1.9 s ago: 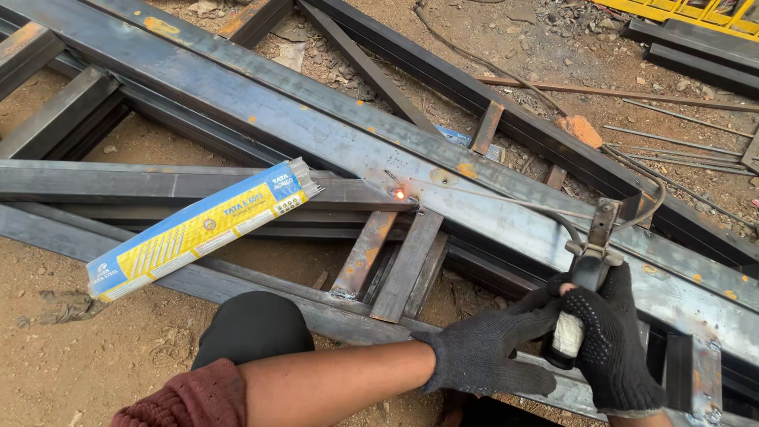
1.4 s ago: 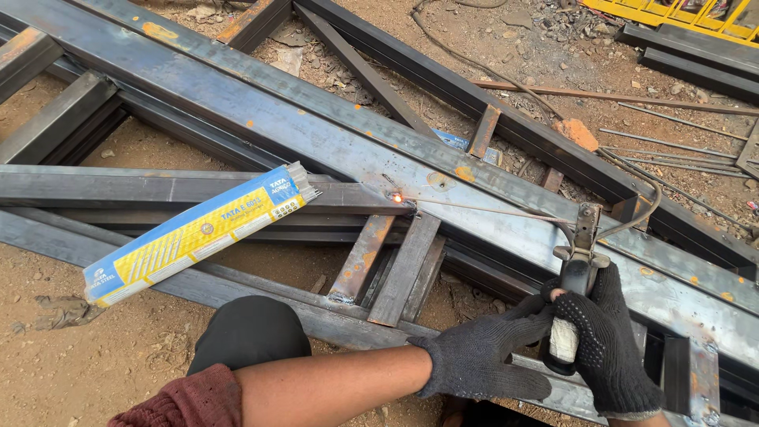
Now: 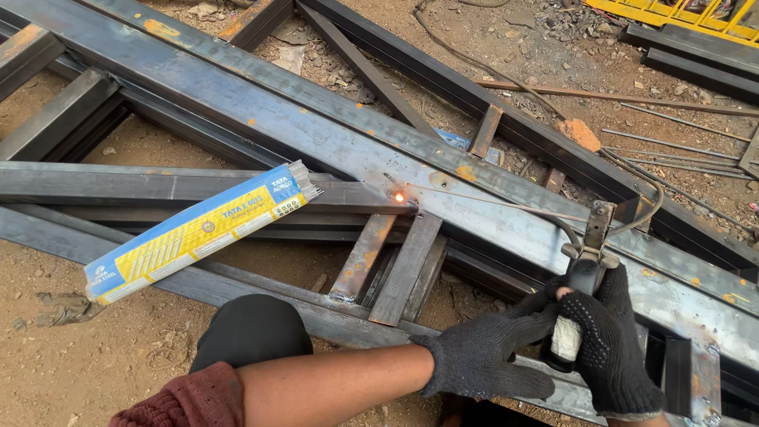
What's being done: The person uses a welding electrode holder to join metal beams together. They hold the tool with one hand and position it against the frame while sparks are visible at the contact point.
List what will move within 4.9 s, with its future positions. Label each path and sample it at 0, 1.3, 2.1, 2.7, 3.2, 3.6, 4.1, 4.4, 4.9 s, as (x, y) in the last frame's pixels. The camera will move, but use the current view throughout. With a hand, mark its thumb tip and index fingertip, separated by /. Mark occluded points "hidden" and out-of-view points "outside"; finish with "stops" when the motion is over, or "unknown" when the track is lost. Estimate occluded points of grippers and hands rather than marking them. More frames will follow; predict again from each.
welding electrode holder with rod: (584, 276) (576, 278) (573, 286) (560, 289) (548, 280) (550, 280) (549, 281) (550, 281) (566, 290)
left hand: (550, 394)/(570, 307) (547, 396)/(567, 303) (546, 375)/(570, 302) (531, 361)/(554, 301) (530, 357)/(554, 301) (527, 354)/(549, 299) (524, 355)/(548, 303) (526, 353)/(549, 302) (519, 365)/(543, 323)
right hand: (564, 292)/(578, 269) (556, 292)/(571, 271) (546, 301)/(578, 266) (536, 312)/(574, 268) (516, 290)/(562, 258) (518, 289)/(563, 259) (514, 290)/(559, 265) (519, 292)/(558, 260) (538, 308)/(588, 269)

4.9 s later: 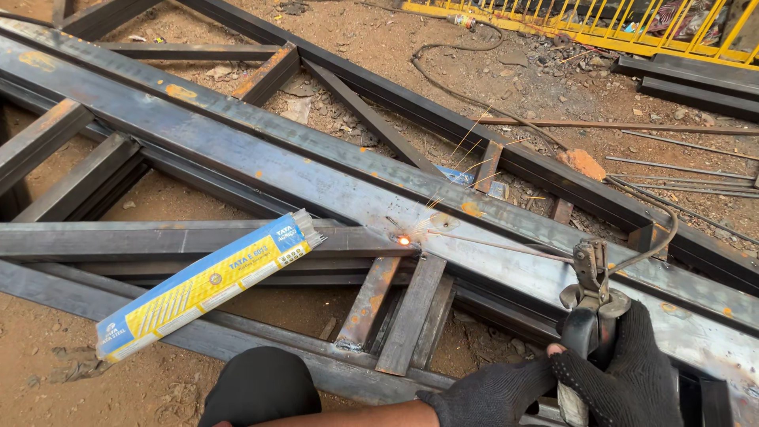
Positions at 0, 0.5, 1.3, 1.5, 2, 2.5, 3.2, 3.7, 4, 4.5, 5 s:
welding electrode holder with rod: (581, 329) (595, 332) stops
left hand: (540, 413)/(562, 365) (557, 426)/(582, 370) (557, 420)/(583, 367) (558, 419)/(584, 366) (555, 418)/(581, 367) (559, 416)/(581, 365) (558, 423)/(582, 368) outside/(581, 361) outside/(581, 366) stops
right hand: (554, 350)/(603, 305) (565, 353)/(604, 307) (559, 349)/(601, 316) (568, 352)/(590, 301) (559, 345)/(597, 308) (563, 352)/(599, 307) (555, 343)/(599, 312) (564, 347)/(601, 312) (560, 344)/(599, 328) stops

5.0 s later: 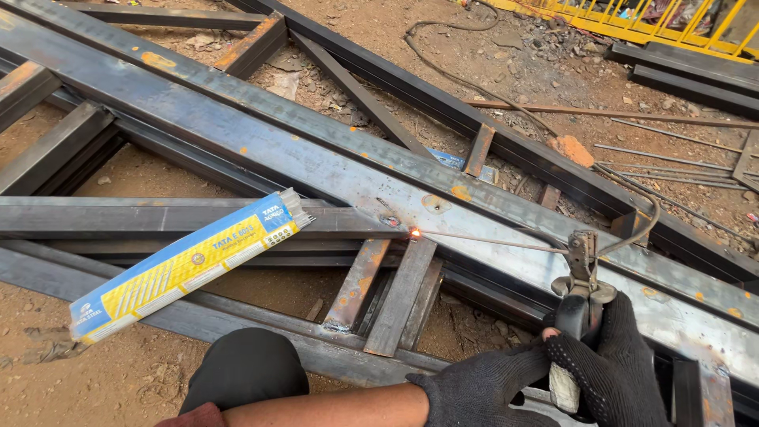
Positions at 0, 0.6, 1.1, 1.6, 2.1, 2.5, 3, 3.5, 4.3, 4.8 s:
right hand: (546, 327)/(583, 306) (547, 329)/(581, 301) (544, 329)/(582, 308) (541, 331)/(579, 303) (543, 328)/(583, 308) (540, 327)/(578, 305) (547, 331)/(578, 291) (540, 327)/(582, 312) (547, 331)/(588, 302) (539, 328)/(581, 310)

